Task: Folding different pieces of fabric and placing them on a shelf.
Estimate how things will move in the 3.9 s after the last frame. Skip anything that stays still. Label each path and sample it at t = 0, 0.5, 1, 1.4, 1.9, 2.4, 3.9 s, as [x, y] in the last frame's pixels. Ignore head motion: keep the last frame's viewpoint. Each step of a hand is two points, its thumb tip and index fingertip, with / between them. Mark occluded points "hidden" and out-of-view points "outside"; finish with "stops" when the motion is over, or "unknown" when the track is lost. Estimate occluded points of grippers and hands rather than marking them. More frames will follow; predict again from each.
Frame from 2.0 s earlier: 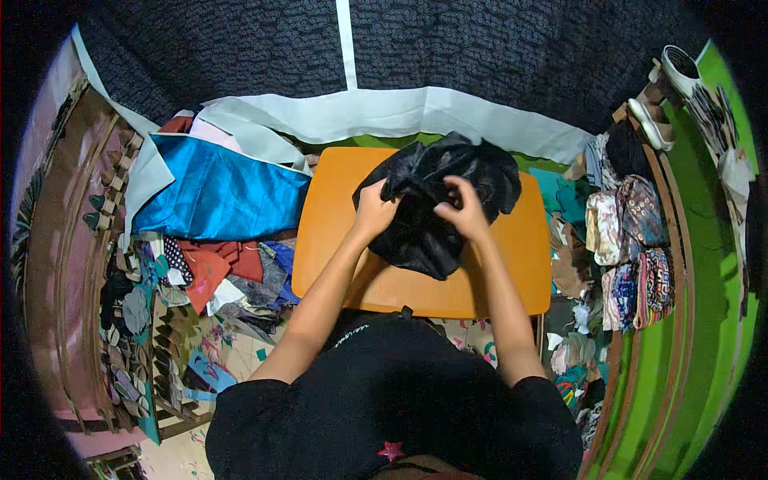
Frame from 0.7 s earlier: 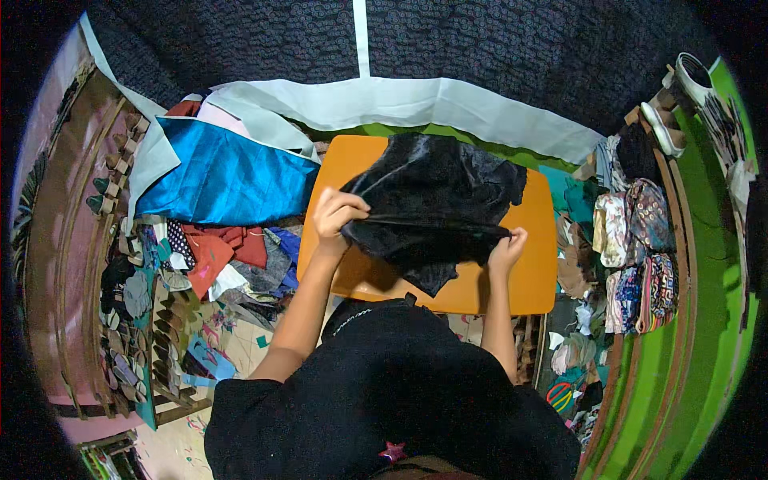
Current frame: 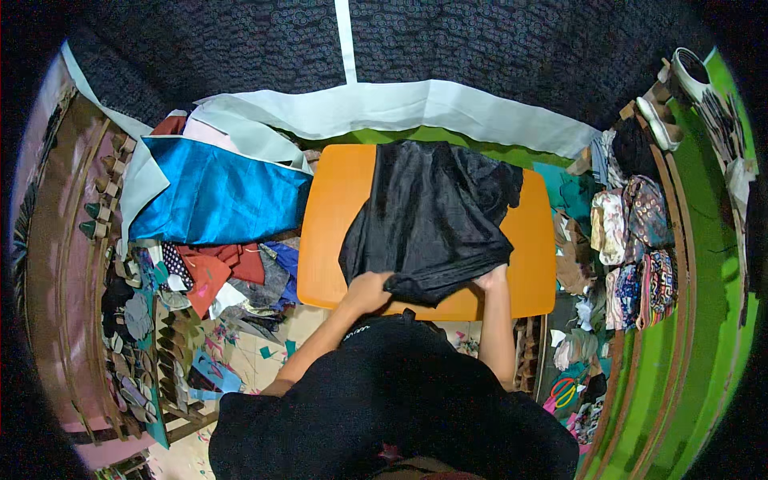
black patterned satin fabric: [428, 218] [401, 181] [386, 204] [391, 182] [390, 204] [382, 204] [382, 295]
left hand: [391, 288]/[391, 279] [376, 220]/[389, 215] [309, 253]/[311, 249] [241, 189]/[247, 175] [276, 233]/[287, 215] [351, 290]/[372, 282] [300, 324]/[318, 312]
right hand: [497, 238]/[476, 233] [379, 93]/[376, 76] [437, 212]/[461, 191] [556, 170]/[564, 160] [472, 226]/[476, 227] [493, 157]/[484, 169] [495, 358]/[505, 342]

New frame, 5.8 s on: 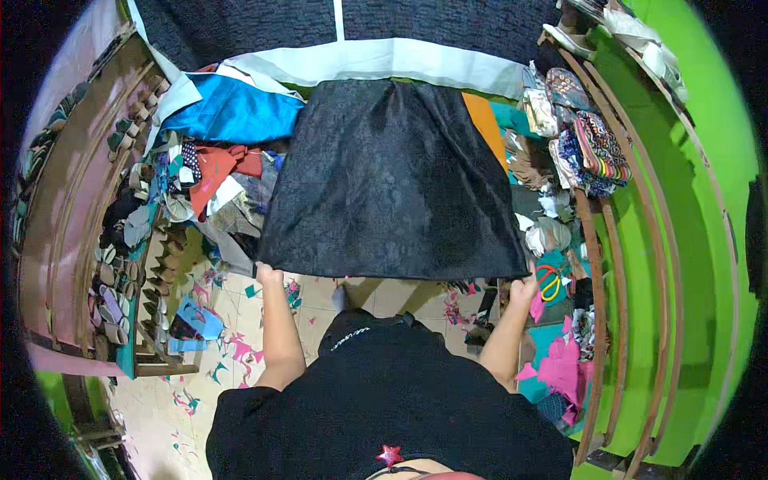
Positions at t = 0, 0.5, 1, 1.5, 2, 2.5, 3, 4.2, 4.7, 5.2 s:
black patterned satin fabric: [394, 186] [390, 180] [392, 178] [380, 143] [377, 150] [373, 158] [380, 154] [363, 129] [364, 116] [369, 101]
left hand: [255, 255]/[265, 243] [266, 231]/[271, 237] [263, 208]/[271, 205] [377, 216]/[375, 213] [357, 215]/[349, 212] [314, 209]/[310, 206] [338, 207]/[336, 209] [347, 182]/[346, 174] [331, 105]/[329, 105] [312, 32]/[306, 33]
right hand: [532, 265]/[528, 257] [509, 249]/[497, 244] [523, 219]/[522, 225] [401, 217]/[399, 203] [422, 204]/[428, 207] [456, 233]/[449, 232] [453, 213]/[459, 211] [348, 205]/[359, 181] [381, 189]/[386, 178] [451, 167]/[454, 163]

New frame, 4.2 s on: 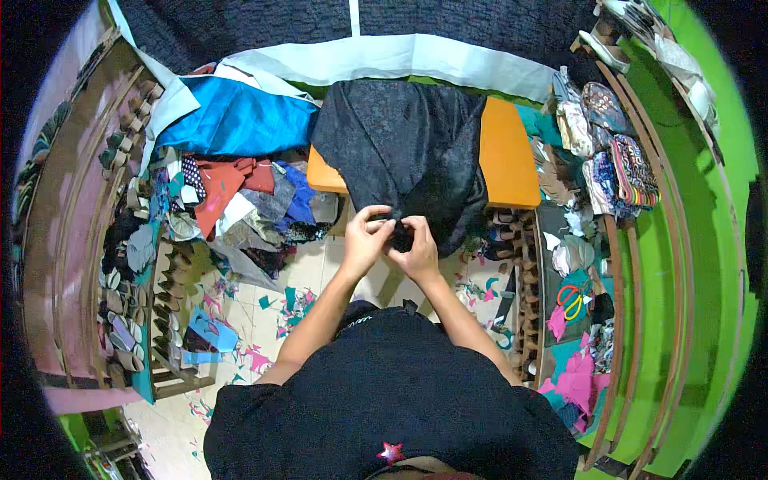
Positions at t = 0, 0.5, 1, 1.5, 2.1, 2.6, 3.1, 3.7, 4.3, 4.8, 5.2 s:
black patterned satin fabric: [408, 156] [405, 136] [407, 114] [402, 100] [392, 97] [385, 91] [382, 76] [401, 41] [408, 37] [417, 12] [414, 45]
left hand: [391, 222]/[388, 210] [371, 128]/[367, 126] [338, 28]/[330, 29] [294, 51]/[286, 55] [305, 56]/[300, 57] [320, 50]/[315, 50] [328, 44]/[325, 45] [314, 26]/[312, 27] [308, 25]/[304, 28] outside [308, 46]/[305, 48]
right hand: [390, 245]/[405, 220] [420, 216]/[425, 205] [489, 187]/[492, 183] [494, 132]/[494, 130] [489, 132]/[488, 131] [459, 105]/[468, 104] [460, 85]/[465, 85] [472, 46]/[484, 38] [488, 37]/[489, 27] [520, 8]/[522, 0] [497, 68]/[507, 61]

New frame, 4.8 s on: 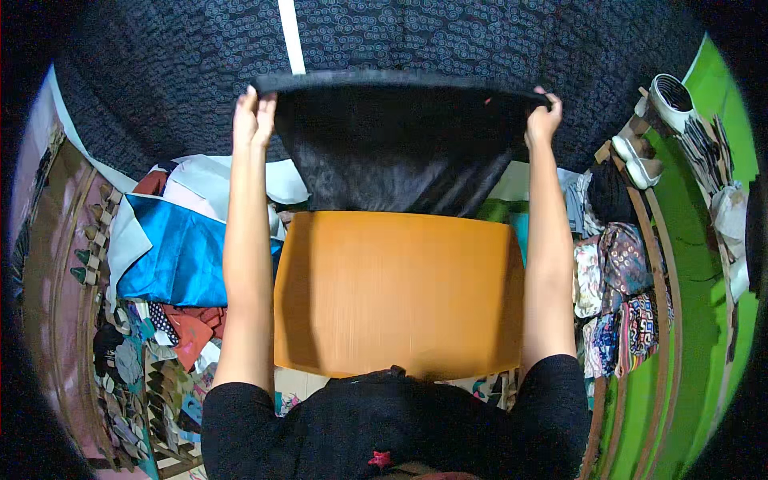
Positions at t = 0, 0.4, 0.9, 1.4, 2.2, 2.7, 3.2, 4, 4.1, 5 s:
black patterned satin fabric: [394, 138] [386, 209] [396, 308] [401, 377] [374, 420] [369, 452] [377, 428] [374, 433] [375, 433] [400, 379]
left hand: [252, 89]/[254, 92] [246, 205]/[244, 206] [253, 324]/[248, 331] [268, 417]/[262, 423] [291, 474]/[283, 459] [263, 472]/[263, 471] [290, 472]/[293, 466] outside/[296, 475] outside/[301, 478] [307, 402]/[308, 377]
right hand: [543, 110]/[547, 97] [503, 230]/[518, 217] [513, 337]/[509, 327] [518, 403]/[515, 397] [476, 463]/[473, 455] [477, 469]/[478, 466] [452, 477]/[458, 465] outside/[453, 473] outside/[457, 473] [499, 414]/[503, 379]

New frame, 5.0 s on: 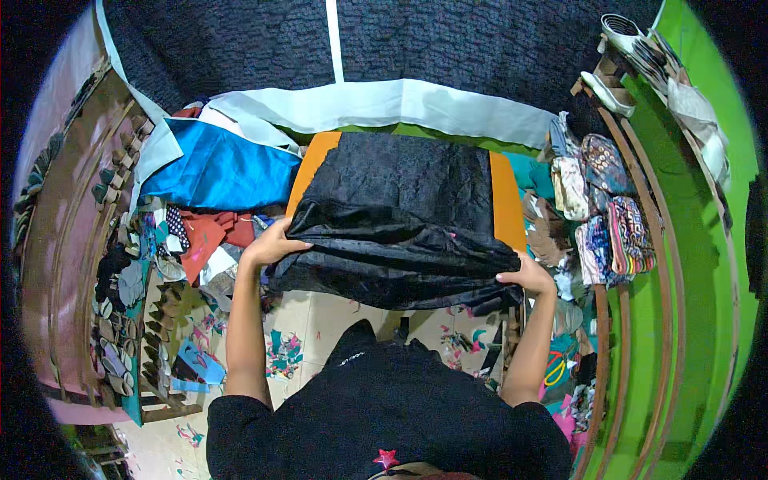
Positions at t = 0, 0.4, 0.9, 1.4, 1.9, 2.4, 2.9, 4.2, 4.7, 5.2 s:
black patterned satin fabric: [398, 222] [405, 192] [397, 205] [397, 201] [404, 178] [407, 180] [396, 193] [395, 153] [422, 19] [422, 56]
left hand: [309, 246]/[314, 223] [323, 128]/[333, 128] [322, 203]/[318, 208] [308, 237]/[308, 231] [295, 199]/[295, 193] [299, 195]/[298, 197] [312, 222]/[305, 217] [322, 89]/[319, 98] outside outside
right hand: [497, 282]/[498, 249] [510, 152]/[496, 153] [472, 221]/[489, 223] [480, 251]/[482, 250] [507, 222]/[507, 217] [508, 227]/[506, 225] [494, 249]/[504, 233] [499, 143]/[496, 144] [564, 18]/[556, 14] [556, 55]/[556, 54]

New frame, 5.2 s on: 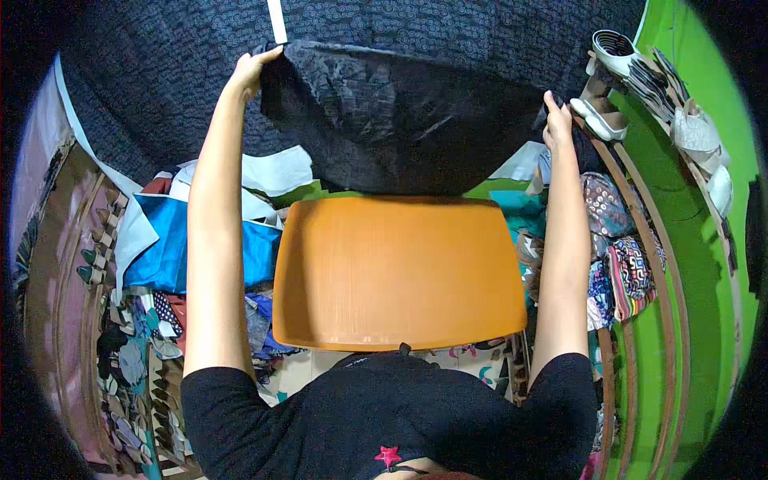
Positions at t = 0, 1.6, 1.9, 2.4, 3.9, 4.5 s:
black patterned satin fabric: [394, 118] [398, 228] [394, 292] [400, 349] [393, 270] [391, 270]
left hand: [281, 48]/[280, 51] [223, 200]/[228, 184] [269, 339]/[267, 332] [214, 373]/[205, 352] [320, 222]/[304, 213] [310, 302]/[286, 293]
right hand: [546, 91]/[545, 88] [568, 231]/[570, 216] [523, 328]/[527, 316] [578, 376]/[572, 366] [475, 236]/[491, 225] [462, 289]/[478, 272]

